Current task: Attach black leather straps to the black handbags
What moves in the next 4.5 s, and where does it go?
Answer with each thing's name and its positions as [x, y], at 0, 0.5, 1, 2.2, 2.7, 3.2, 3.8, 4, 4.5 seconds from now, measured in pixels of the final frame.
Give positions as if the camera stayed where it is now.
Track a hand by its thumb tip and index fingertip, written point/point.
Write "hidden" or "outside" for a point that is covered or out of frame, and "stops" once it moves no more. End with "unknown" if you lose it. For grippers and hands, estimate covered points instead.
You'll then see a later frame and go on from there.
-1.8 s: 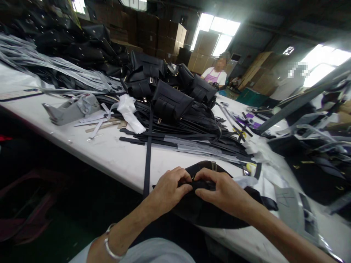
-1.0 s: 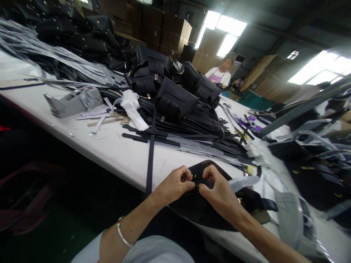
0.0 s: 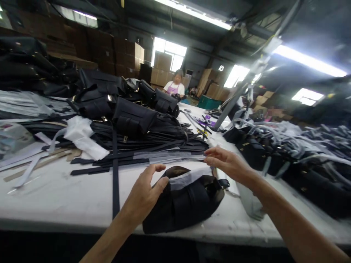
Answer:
black leather handbag: [184, 202] [185, 201] [179, 195] stops
black strap with plastic sleeve: [189, 178] [193, 174] [190, 161] [185, 138] [176, 135] [164, 142] [166, 142] [170, 140] [171, 141]
left hand: [165, 178]/[165, 169] [188, 184]/[189, 177] [175, 168]/[171, 164] [236, 170]/[236, 166] [233, 180]/[234, 170] [219, 170]/[221, 166] [226, 168]/[228, 163] [231, 168]/[233, 163] [237, 168]/[242, 163]
right hand: [207, 161]/[203, 157] [213, 180]/[206, 168] [224, 165]/[219, 162] [256, 188]/[250, 178] [251, 173]/[241, 174] [234, 195]/[228, 200] [243, 168]/[237, 162] [251, 168]/[240, 161] [247, 169]/[235, 160]

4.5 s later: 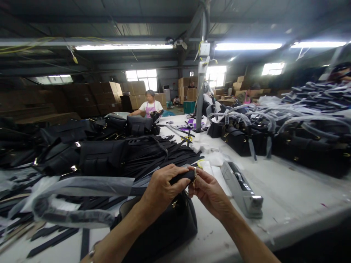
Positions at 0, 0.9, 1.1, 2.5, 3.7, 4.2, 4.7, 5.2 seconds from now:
black strap with plastic sleeve: [88, 186] [71, 180] [78, 175] [77, 199] [167, 185] [166, 189] [152, 191] [145, 190]
left hand: [187, 179]/[192, 170] [176, 184]/[182, 176] [178, 186]/[184, 176] [187, 201]/[191, 189] [155, 193]/[158, 185] [158, 199]/[161, 186] [147, 199]/[151, 179] [134, 195]/[132, 193]
right hand: [196, 176]/[189, 169] [187, 174]/[187, 176] [184, 176]/[186, 181] [181, 167]/[183, 179] [261, 164]/[267, 175] [250, 170]/[257, 176] [165, 196]/[160, 186] [163, 198]/[160, 179]

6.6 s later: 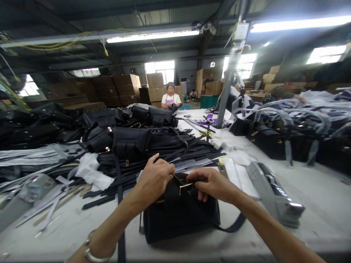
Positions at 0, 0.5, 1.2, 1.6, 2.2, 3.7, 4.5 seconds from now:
black strap with plastic sleeve: [177, 182] [181, 179] [195, 190] [198, 191] [197, 192] [193, 197] [190, 195]
left hand: [169, 175]/[174, 178] [172, 171]/[174, 174] [195, 189]/[200, 186] [199, 190]/[201, 184] [194, 189]/[204, 181] [197, 208]/[198, 196] [195, 204]/[195, 195]
right hand: [194, 186]/[186, 181] [193, 194]/[189, 192] [199, 191]/[199, 195] [200, 191]/[199, 194] [215, 192]/[210, 194] [209, 203]/[205, 200] [205, 203]/[203, 203]

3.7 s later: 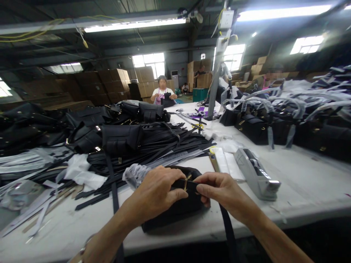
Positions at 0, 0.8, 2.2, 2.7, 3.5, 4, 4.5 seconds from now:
black strap with plastic sleeve: [181, 185] [179, 184] [180, 181] [180, 183] [184, 184] [195, 191] [203, 191]
left hand: [185, 194]/[186, 184] [183, 192]/[183, 183] [180, 185]/[182, 187] [175, 185]/[183, 186] [182, 184]/[187, 182] [193, 194]/[200, 190] [215, 202]/[216, 182]
right hand: [195, 188]/[193, 187] [191, 189]/[191, 189] [190, 188]/[191, 189] [187, 183]/[185, 184] [256, 200]/[235, 180] [254, 162]/[251, 158] [297, 156]/[276, 168]

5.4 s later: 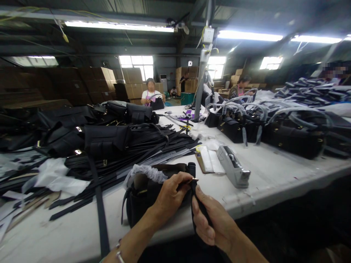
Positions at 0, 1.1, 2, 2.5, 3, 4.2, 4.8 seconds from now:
black leather handbag: [156, 196] [156, 196] [163, 197] [172, 195] [189, 183] [171, 182] [168, 182]
black strap with plastic sleeve: [186, 183] [186, 187] [184, 171] [181, 154] [188, 155] [180, 143] [176, 155]
left hand: [187, 186]/[193, 182] [182, 185]/[185, 181] [181, 163]/[186, 161] [191, 136]/[190, 134] [194, 137]/[196, 133] [169, 185]/[170, 179] [172, 194]/[173, 196]
right hand: [196, 186]/[193, 208] [199, 164]/[201, 168] [204, 157]/[198, 153] [186, 157]/[176, 158] [191, 157]/[180, 157] [177, 138]/[177, 140] [176, 185]/[174, 181]

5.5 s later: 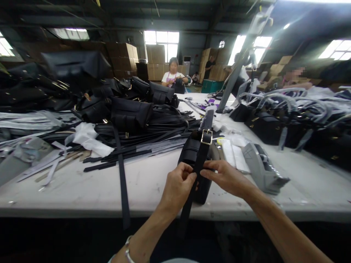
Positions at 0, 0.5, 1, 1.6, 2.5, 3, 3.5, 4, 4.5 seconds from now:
black strap with plastic sleeve: [206, 142] [205, 142] [207, 141] [205, 142] [207, 144] [207, 146] [210, 146] [209, 140] [204, 133]
left hand: [196, 173]/[194, 174] [196, 175]/[195, 176] [193, 173]/[195, 174] [191, 171]/[192, 159] [193, 175]/[201, 168] [192, 176]/[199, 169] [194, 176]/[197, 172] [201, 170]/[203, 173] [201, 167]/[202, 171]
right hand: [200, 172]/[197, 174] [202, 173]/[195, 169] [198, 169]/[194, 169] [200, 170]/[196, 167] [202, 174]/[196, 171] [203, 174]/[197, 171] [202, 177]/[198, 171] [199, 153]/[197, 150] [201, 137]/[201, 139]

